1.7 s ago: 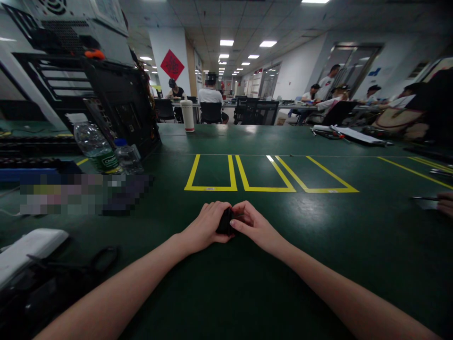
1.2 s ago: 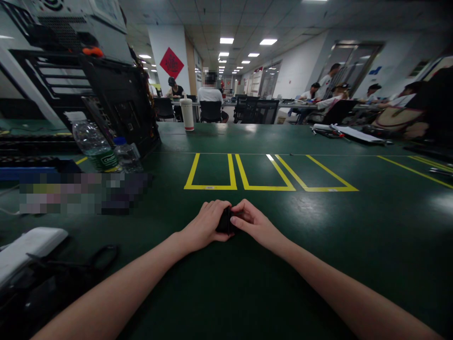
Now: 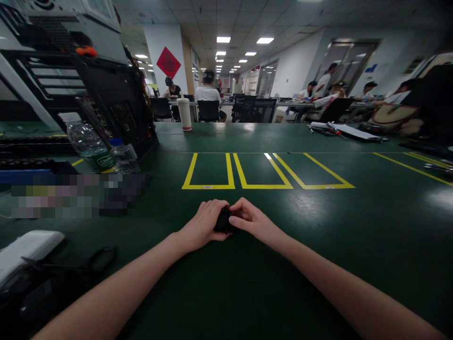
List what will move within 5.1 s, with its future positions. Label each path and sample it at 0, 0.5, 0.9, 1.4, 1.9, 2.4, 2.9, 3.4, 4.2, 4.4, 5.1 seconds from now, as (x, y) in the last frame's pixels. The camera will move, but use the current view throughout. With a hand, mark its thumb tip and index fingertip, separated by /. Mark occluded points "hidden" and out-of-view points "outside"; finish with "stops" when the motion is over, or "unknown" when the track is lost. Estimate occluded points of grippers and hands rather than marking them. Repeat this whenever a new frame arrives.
right hand: (231, 221)/(232, 214) (231, 230)/(232, 214) (230, 221)/(230, 212) (231, 219)/(230, 211) (231, 218)/(229, 212) (232, 219)/(232, 214) (231, 221)/(231, 215) (231, 227)/(232, 215) (231, 222)/(229, 212) (231, 232)/(231, 214) (231, 230)/(231, 214)

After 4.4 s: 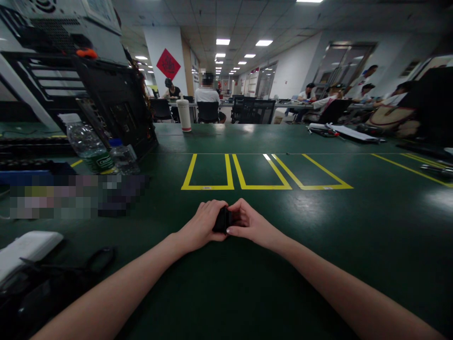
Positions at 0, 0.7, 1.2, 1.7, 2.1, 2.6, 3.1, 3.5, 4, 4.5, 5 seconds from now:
right hand: (229, 232)/(229, 214) (229, 231)/(229, 215) (230, 231)/(230, 214) (230, 219)/(228, 212) (231, 220)/(232, 215) (234, 213)/(239, 207) (226, 221)/(226, 213) (228, 219)/(227, 212) (230, 219)/(228, 216) (229, 229)/(230, 216) (229, 227)/(230, 216)

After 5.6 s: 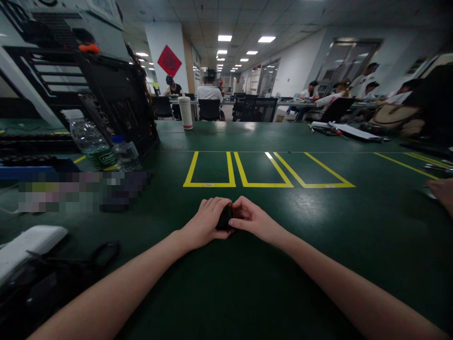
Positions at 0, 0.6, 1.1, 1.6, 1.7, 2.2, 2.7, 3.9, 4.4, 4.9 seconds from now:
right hand: (231, 224)/(232, 213) (230, 221)/(231, 213) (232, 216)/(230, 210) (232, 216)/(232, 211) (231, 216)/(230, 209) (232, 222)/(231, 210) (233, 221)/(232, 209) (231, 215)/(229, 206) (232, 212)/(230, 206) (231, 219)/(229, 206)

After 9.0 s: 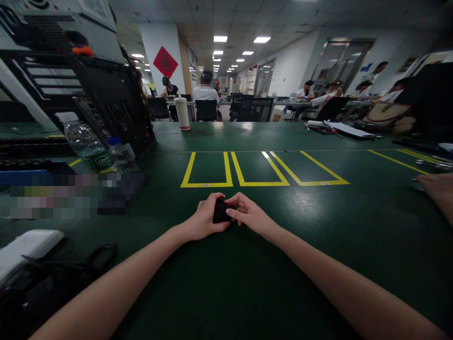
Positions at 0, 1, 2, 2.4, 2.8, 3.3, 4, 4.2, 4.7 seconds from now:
right hand: (228, 212)/(227, 206) (230, 219)/(226, 210) (230, 215)/(228, 207) (231, 218)/(229, 212) (231, 223)/(228, 212) (230, 225)/(228, 213) (231, 219)/(229, 214) stops

